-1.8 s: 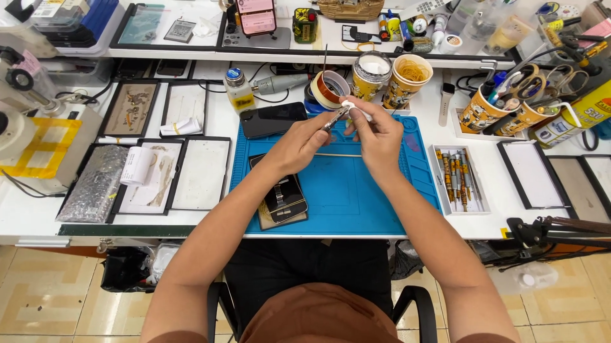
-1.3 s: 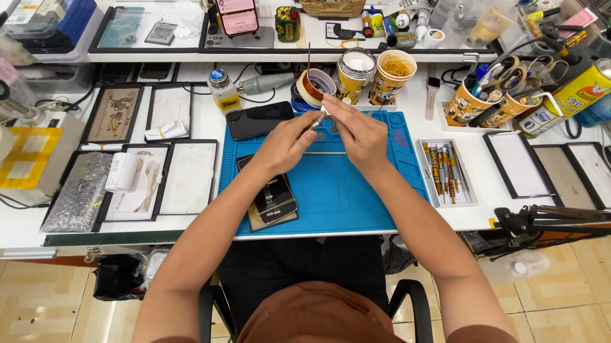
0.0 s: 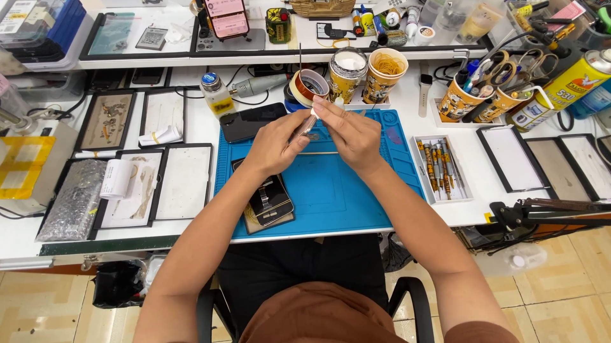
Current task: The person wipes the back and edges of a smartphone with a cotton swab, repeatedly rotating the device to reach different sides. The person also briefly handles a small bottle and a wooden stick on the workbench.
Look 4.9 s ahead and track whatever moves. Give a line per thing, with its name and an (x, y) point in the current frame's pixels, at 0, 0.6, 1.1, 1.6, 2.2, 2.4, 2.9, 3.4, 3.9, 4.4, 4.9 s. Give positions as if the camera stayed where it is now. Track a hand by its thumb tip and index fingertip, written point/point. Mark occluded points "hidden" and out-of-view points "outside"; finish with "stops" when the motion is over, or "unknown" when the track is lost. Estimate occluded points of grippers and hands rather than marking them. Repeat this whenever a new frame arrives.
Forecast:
small white cotton wipe: (314, 111) (305, 130) (315, 111) (305, 129) (319, 108) (320, 105) (311, 114) (308, 120) (312, 111) (312, 117) (304, 128)
right hand: (321, 117)/(308, 108) (317, 126)/(301, 118) (324, 117)/(309, 108) (318, 126)/(303, 119) (328, 113)/(314, 103) (329, 109)/(319, 96) (322, 119)/(311, 107) (321, 124)/(307, 115) (325, 118)/(311, 107) (324, 123)/(310, 112) (322, 126)/(306, 117)

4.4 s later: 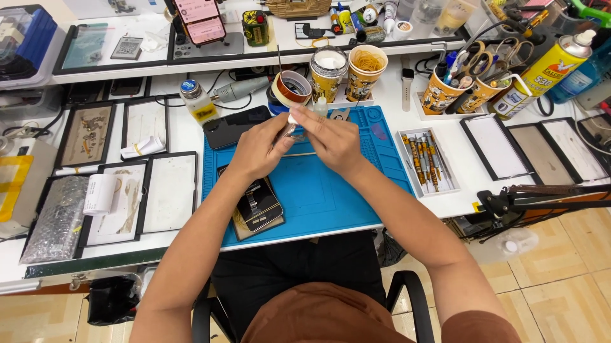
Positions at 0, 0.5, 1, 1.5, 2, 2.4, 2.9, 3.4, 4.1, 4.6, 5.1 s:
small white cotton wipe: (292, 119) (285, 131) (303, 106) (287, 119) (283, 129) (287, 121) (295, 109) (285, 123) (285, 124) (287, 117) (292, 109)
right hand: (304, 125)/(289, 115) (303, 128)/(285, 120) (306, 111)/(297, 96) (302, 123)/(287, 111) (299, 127)/(281, 119) (304, 122)/(287, 114) (309, 116)/(291, 106) (302, 124)/(282, 117) (301, 126)/(283, 119) (305, 118)/(286, 109) (308, 115)/(289, 104)

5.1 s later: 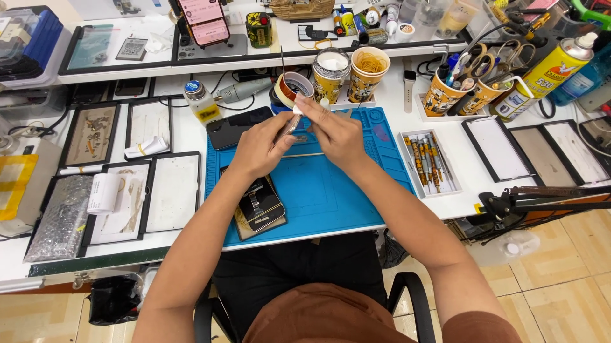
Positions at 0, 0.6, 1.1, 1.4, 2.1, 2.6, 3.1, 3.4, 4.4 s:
smartphone with silver edges: (289, 127) (290, 126) (287, 131) (287, 131) (286, 131) (285, 131) (289, 130) (279, 148) (271, 143)
small white cotton wipe: (297, 111) (298, 108) (290, 121) (289, 123) (288, 119) (289, 123) (295, 114) (293, 119) (283, 113)
left hand: (297, 134)/(296, 120) (297, 134)/(296, 117) (297, 135)/(295, 123) (298, 134)/(295, 122) (297, 132)/(294, 120) (296, 132)/(294, 120) (298, 105)/(306, 98) (290, 109)/(300, 112) (284, 111)/(293, 126)
right hand: (312, 116)/(294, 105) (313, 115)/(295, 104) (306, 123)/(289, 113) (307, 123)/(288, 113) (307, 121)/(288, 112) (307, 123)/(288, 115) (312, 118)/(295, 106) (309, 122)/(292, 112) (302, 122)/(278, 116)

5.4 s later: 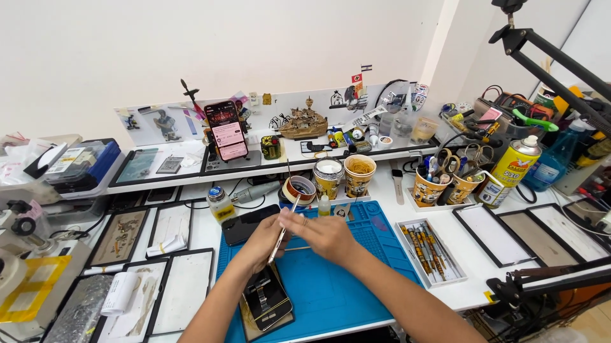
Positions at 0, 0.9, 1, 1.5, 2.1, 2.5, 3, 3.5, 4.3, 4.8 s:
small white cotton wipe: (284, 225) (293, 215) (294, 214) (299, 209) (294, 213) (291, 216) hidden hidden (303, 206) hidden
left hand: (289, 209)/(300, 221) (289, 212)/(303, 224) (288, 210)/(301, 223) (292, 213)/(302, 227) (291, 214)/(301, 227) (292, 214)/(303, 227) (289, 212)/(301, 225) (285, 212)/(299, 223) (293, 215)/(303, 231) (295, 223)/(299, 238)
right hand: (297, 234)/(279, 231) (286, 253)/(268, 252) (291, 240)/(273, 238) (312, 213)/(294, 204) (303, 229)/(284, 225) (309, 219)/(290, 214) (291, 243)/(271, 240) (286, 253)/(265, 253) (316, 214)/(298, 205) (301, 232)/(284, 227)

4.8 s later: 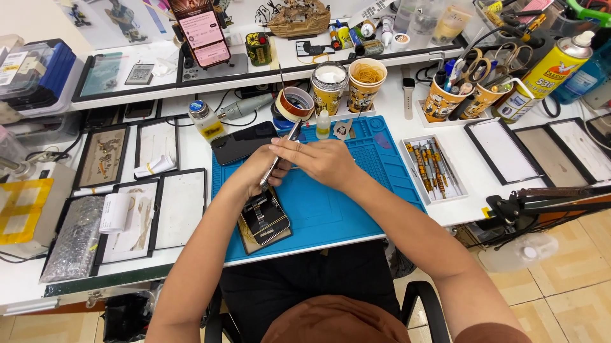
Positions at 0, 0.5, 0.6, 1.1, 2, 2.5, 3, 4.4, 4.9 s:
left hand: (289, 139)/(294, 156) (287, 138)/(296, 152) (288, 136)/(296, 152) (290, 136)/(299, 152) (285, 132)/(294, 145) (284, 132)/(295, 146) (285, 132)/(295, 147) (290, 135)/(300, 149) (295, 136)/(307, 157)
right hand: (296, 150)/(275, 144) (291, 152)/(271, 147) (302, 139)/(281, 132) (302, 139)/(282, 134) (281, 170)/(260, 169) (282, 167)/(261, 165) (281, 171)/(260, 172) (296, 153)/(276, 149) (314, 128)/(297, 122)

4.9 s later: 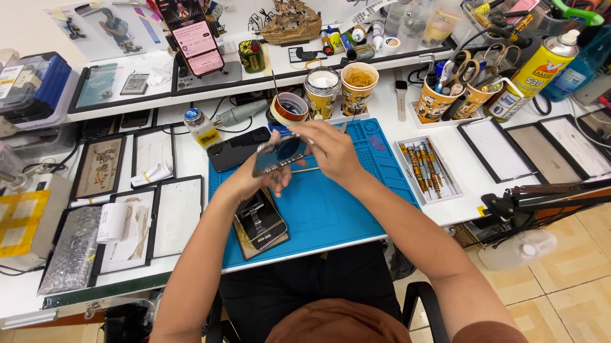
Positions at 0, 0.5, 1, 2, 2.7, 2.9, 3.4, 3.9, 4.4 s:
smartphone with silver edges: (282, 153) (274, 154) (290, 162) (287, 169) stops
small white cotton wipe: hidden (296, 147) (305, 137) (277, 146) (270, 154) (268, 159) (270, 159) (278, 147) (278, 149)
left hand: (288, 141)/(301, 161) (283, 137)/(283, 116) (296, 158)/(293, 109) (297, 168)/(301, 166) (293, 171)/(294, 174) (297, 167)/(297, 172) (298, 168)/(300, 167) stops
right hand: (306, 133)/(289, 128) (292, 149)/(285, 141) (300, 137)/(291, 127) (293, 148)/(276, 143) (288, 157)/(270, 150) (287, 159)/(270, 155) (288, 157)/(269, 154) (294, 149)/(275, 146) (292, 152)/(274, 148)

